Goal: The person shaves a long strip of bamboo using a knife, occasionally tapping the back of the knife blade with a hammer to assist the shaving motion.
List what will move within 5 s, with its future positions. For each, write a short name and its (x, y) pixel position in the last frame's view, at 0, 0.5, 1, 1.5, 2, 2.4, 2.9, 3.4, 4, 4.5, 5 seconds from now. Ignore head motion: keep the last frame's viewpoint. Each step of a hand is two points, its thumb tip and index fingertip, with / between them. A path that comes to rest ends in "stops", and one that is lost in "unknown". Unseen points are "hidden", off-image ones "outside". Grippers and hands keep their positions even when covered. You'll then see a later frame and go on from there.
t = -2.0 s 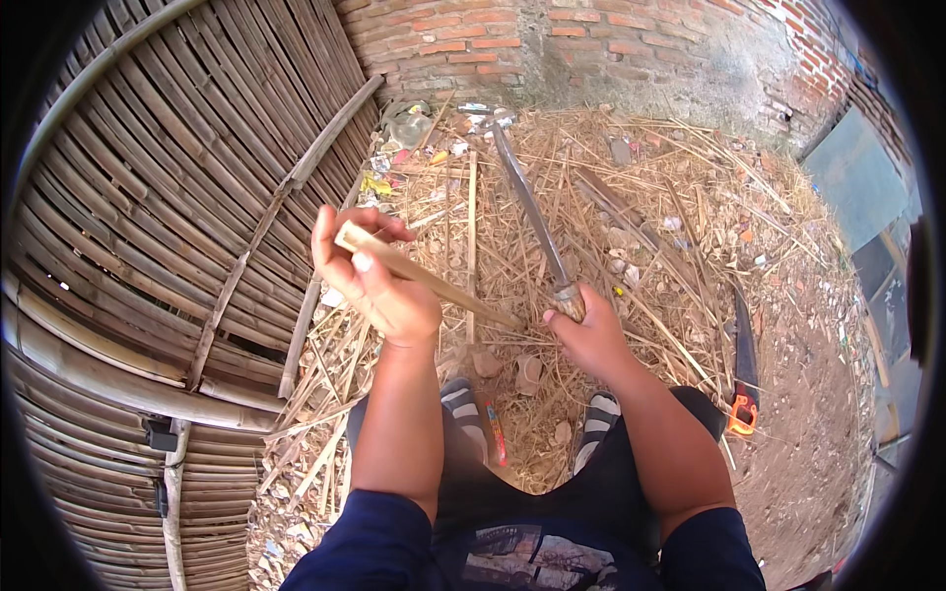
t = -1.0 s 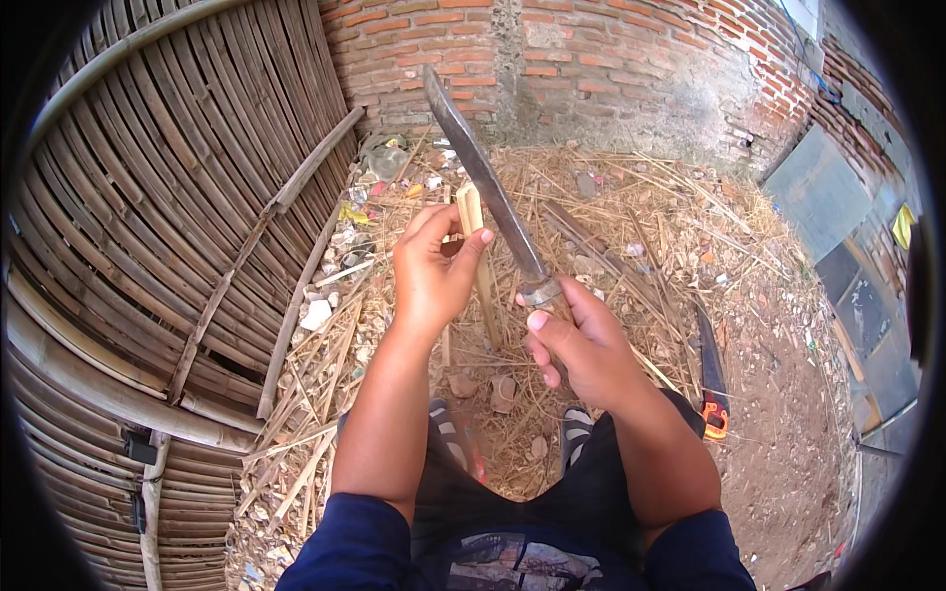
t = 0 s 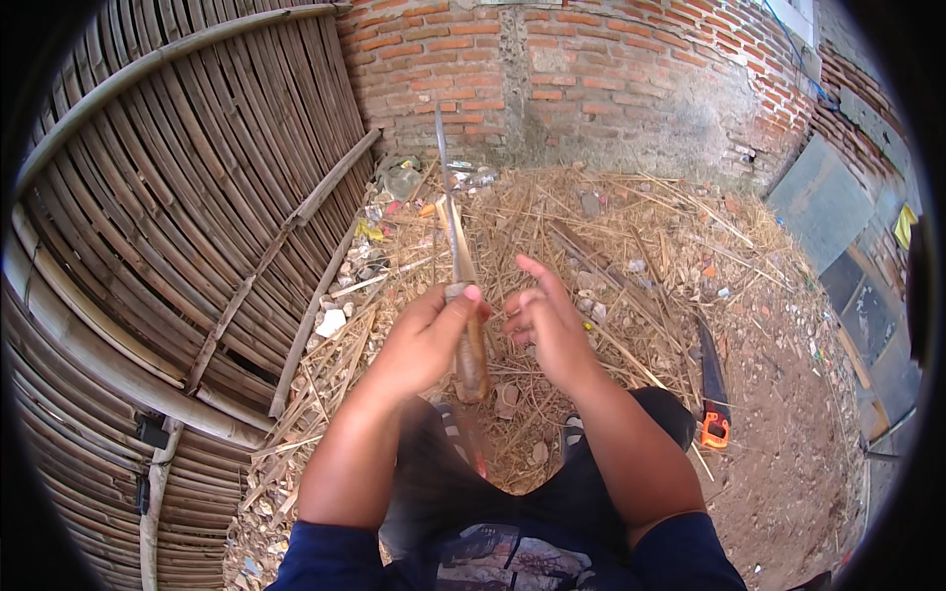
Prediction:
long knife with wooden handle: (455, 259) (423, 265) (435, 260) (397, 242) (378, 222) (449, 238) (455, 247) (466, 249) (461, 256) (453, 267) (461, 282)
long pale bamboo strip: (464, 263) (459, 284) (472, 280) (479, 283) (472, 283) (516, 275) (510, 273) (499, 278) (487, 296) (478, 300) (488, 303)
hammer with dark handle: hidden hidden hidden (652, 503) (652, 503) (666, 478) (681, 445) (694, 412) (672, 249) (587, 215) (565, 203)
left hand: (475, 291)/(485, 311) (421, 324)/(440, 317) (410, 322)/(429, 310) (353, 299)/(379, 301) (344, 288)/(365, 291) (410, 289)/(426, 295) (424, 291)/(438, 298) (431, 288)/(457, 296) (422, 314)/(448, 316) (423, 323)/(446, 322) (433, 327)/(459, 328)
right hand: (504, 312)/(522, 261) (451, 282)/(456, 267) (463, 275)/(475, 267) (646, 337)/(651, 337) (646, 496)/(661, 493) (639, 508)/(649, 506) (640, 499)/(655, 501) (698, 441)/(707, 436) (685, 278)/(685, 257) (612, 230)/(613, 212) (599, 224)/(599, 201)

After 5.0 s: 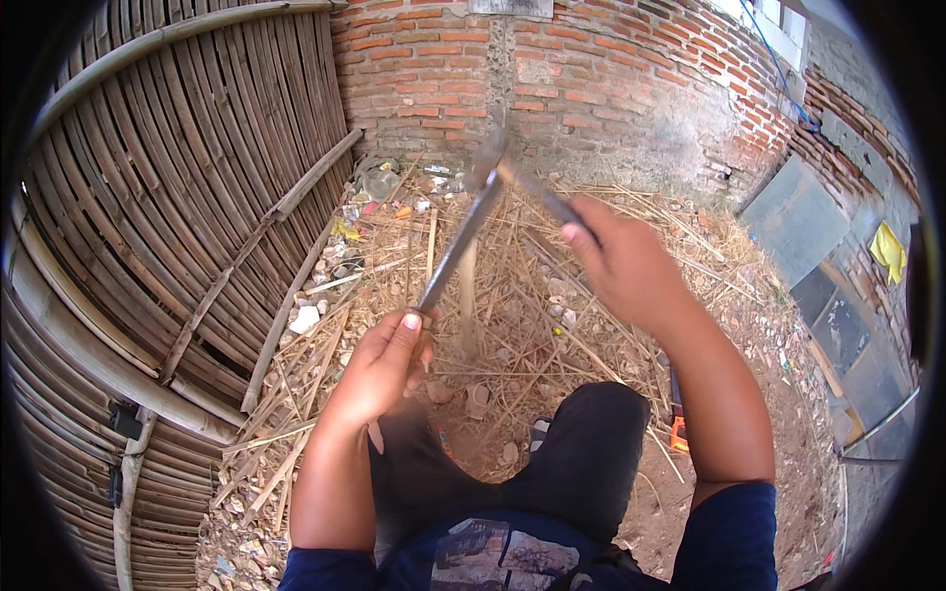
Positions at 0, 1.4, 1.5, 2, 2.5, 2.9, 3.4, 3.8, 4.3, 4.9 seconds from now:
long knife with wooden handle: (442, 275) (431, 263) (434, 260) (421, 266) (412, 259) (398, 258) (423, 267) (439, 272) (441, 274) (433, 268)
long pale bamboo strip: (467, 295) (451, 292) (452, 292) (442, 292) (439, 295) (428, 292) (442, 290) (451, 297) (457, 295) (448, 295)
hammer with dark handle: (547, 198) (558, 143) (559, 158) (525, 219) (508, 198) (503, 249) (550, 129) (510, 177) (508, 225) (510, 199)
left hand: (414, 316)/(437, 319) (412, 317)/(423, 320) (410, 317)/(422, 318) (404, 321)/(415, 321) (396, 317)/(408, 319) (393, 316)/(404, 319) (404, 324)/(421, 324) (423, 335)/(431, 331) (426, 332)/(437, 326) (417, 328)/(431, 324)
right hand: (574, 223)/(575, 204) (576, 204)/(578, 185) (566, 221)/(572, 204) (557, 255)/(556, 247) (543, 231)/(544, 196) (537, 271)/(539, 247) (570, 209)/(562, 182) (558, 230)/(554, 195) (552, 264)/(546, 225) (554, 250)/(552, 210)

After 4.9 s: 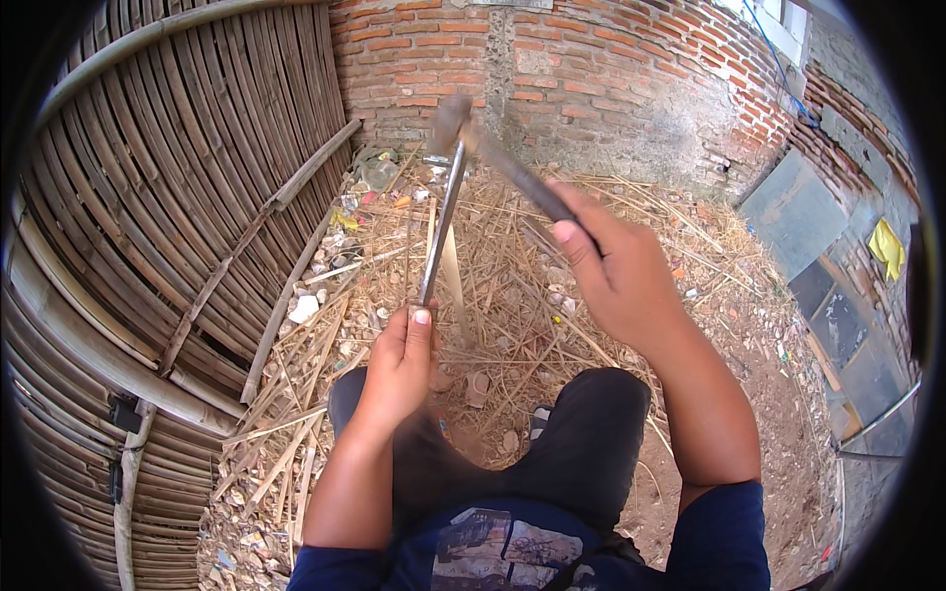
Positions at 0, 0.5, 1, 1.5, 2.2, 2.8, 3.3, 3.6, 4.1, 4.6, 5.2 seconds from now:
long knife with wooden handle: (438, 251) (433, 253) (438, 251) (417, 248) (440, 255) (425, 250) (430, 256) (430, 261) (435, 262) (429, 261) (439, 268)
hammer with dark handle: (520, 176) (503, 204) (509, 202) (508, 222) (491, 209) (510, 225) (505, 196) (533, 140) (515, 179) (526, 157) (543, 158)
left hand: (421, 311)/(435, 308) (421, 310)/(435, 307) (423, 310)/(437, 308) (415, 308)/(429, 307) (422, 317)/(437, 314) (413, 312)/(432, 310) (415, 316)/(440, 317) (416, 322)/(438, 322) (425, 328)/(433, 321) (421, 328)/(428, 321) (433, 334)/(436, 330)
right hand: (561, 231)/(559, 192) (546, 245)/(542, 215) (544, 248)/(542, 220) (543, 266)/(540, 243) (534, 236)/(525, 206) (550, 253)/(544, 228) (540, 238)/(535, 206) (562, 206)/(556, 158) (556, 234)/(549, 190) (564, 216)/(558, 173) (562, 231)/(559, 189)

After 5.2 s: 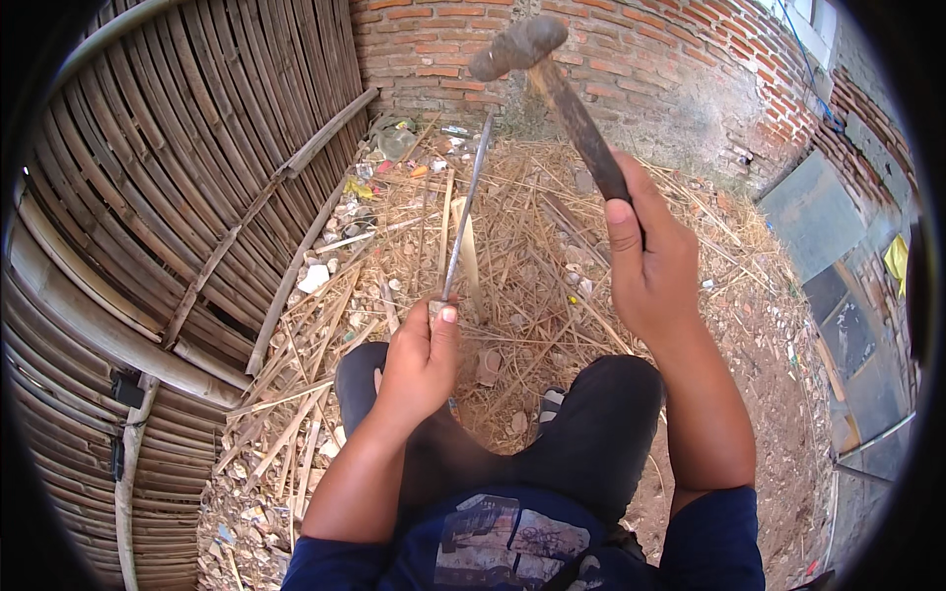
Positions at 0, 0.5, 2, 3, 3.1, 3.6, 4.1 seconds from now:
long knife with wooden handle: (458, 241) (448, 236) (464, 251) (455, 260) (454, 259) (452, 232) (492, 201)
long pale bamboo strip: (470, 260) (463, 259) (473, 262) (472, 259) (470, 257) (476, 241) (506, 227)
hammer with dark handle: (581, 129) (587, 127) (526, 215) (519, 231) (528, 225) (611, 199) (664, 206)
left hand: (449, 312)/(452, 307) (438, 308)/(442, 304) (445, 317)/(449, 316) (431, 305)/(437, 312) (429, 304)/(434, 311) (446, 285)/(414, 259) (456, 247)/(427, 239)
right hand: (599, 209)/(595, 164) (599, 209)/(599, 160) (554, 257)/(551, 224) (547, 267)/(548, 232) (549, 268)/(552, 236) (607, 247)/(605, 225) (649, 264)/(669, 235)

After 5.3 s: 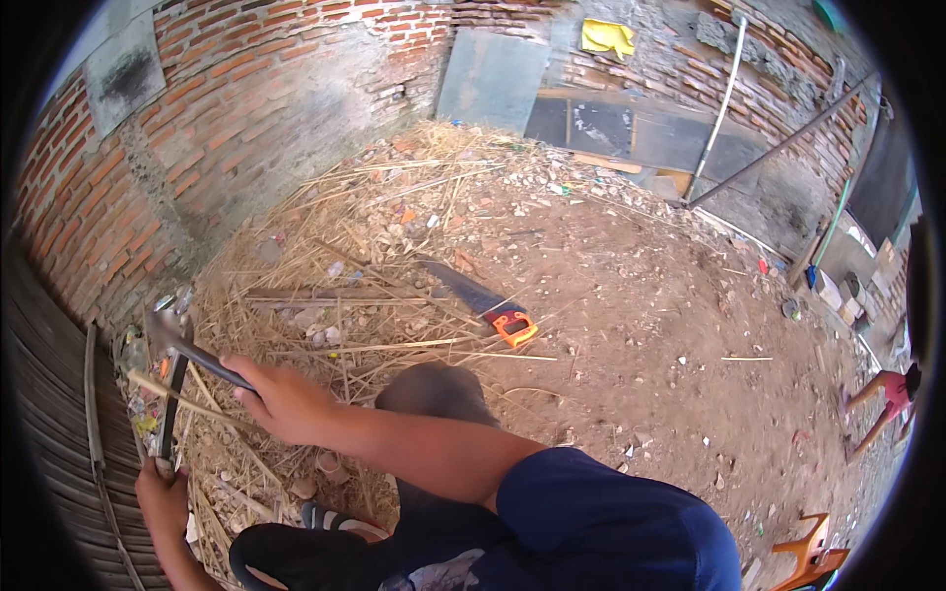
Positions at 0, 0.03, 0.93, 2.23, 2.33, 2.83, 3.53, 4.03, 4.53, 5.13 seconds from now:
long knife with wooden handle: (171, 406) (174, 411) (180, 411) (191, 407) (193, 405) (191, 415) (186, 420) (197, 414) (207, 420) (204, 423)
hammer with dark handle: (211, 363) (210, 369) (219, 333) (221, 334) (226, 368) (223, 345) (216, 344) (215, 377) (223, 390) (215, 385)
left hand: (181, 474)/(165, 471) (182, 473)/(166, 470) (196, 470)/(179, 478) (208, 467)/(195, 476) (209, 467)/(195, 476) (211, 475)/(198, 481) (209, 477)/(197, 485) (215, 471)/(204, 475) stops
right hand: (244, 394)/(231, 360) (248, 398)/(236, 368) (255, 375)/(247, 342) (251, 384)/(240, 351) (259, 394)/(247, 368) (258, 386)/(245, 354) (255, 368)/(237, 335) (256, 396)/(231, 370) (259, 402)/(236, 381) (253, 400)/(230, 379)

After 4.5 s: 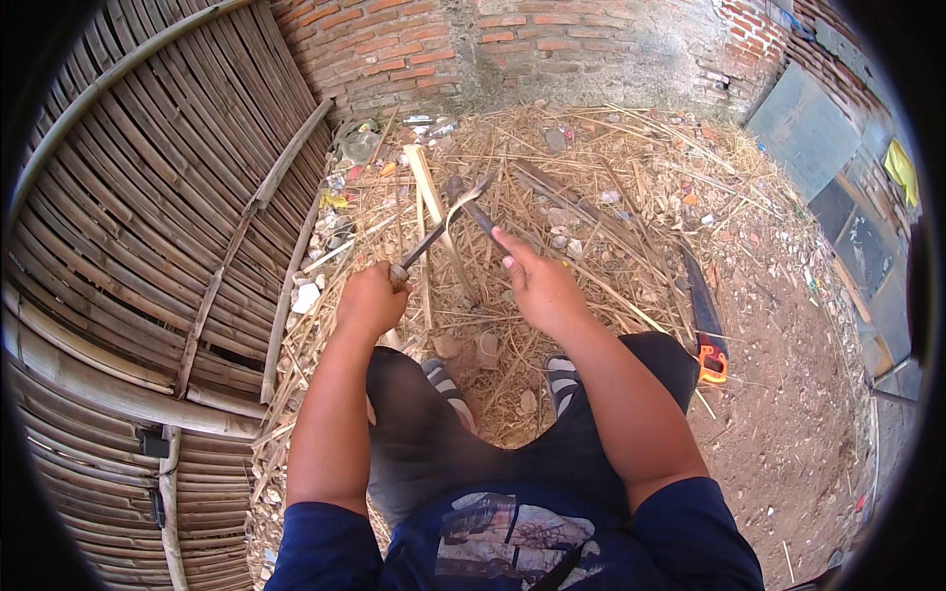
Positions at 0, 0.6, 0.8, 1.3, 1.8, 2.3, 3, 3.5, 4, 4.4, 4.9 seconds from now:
long pale bamboo strip: (443, 230) (431, 228) (423, 229) (418, 228) (430, 223) (429, 221) (433, 214) (431, 217) (418, 219) (423, 213) (417, 221)
hammer with dark handle: (485, 223) (482, 214) (474, 213) (464, 223) (520, 172) (507, 182) (504, 178) (477, 228) (478, 262) (499, 215) (468, 229)
right hand: (514, 258)/(504, 225) (512, 253)/(502, 220) (501, 257)/(493, 223) (491, 271)/(481, 233) (523, 239)/(523, 195) (521, 239)/(519, 201) (519, 237)/(512, 202) (502, 259)/(491, 231) (502, 287)/(492, 267) (519, 250)/(513, 224) (491, 265)/(482, 237)

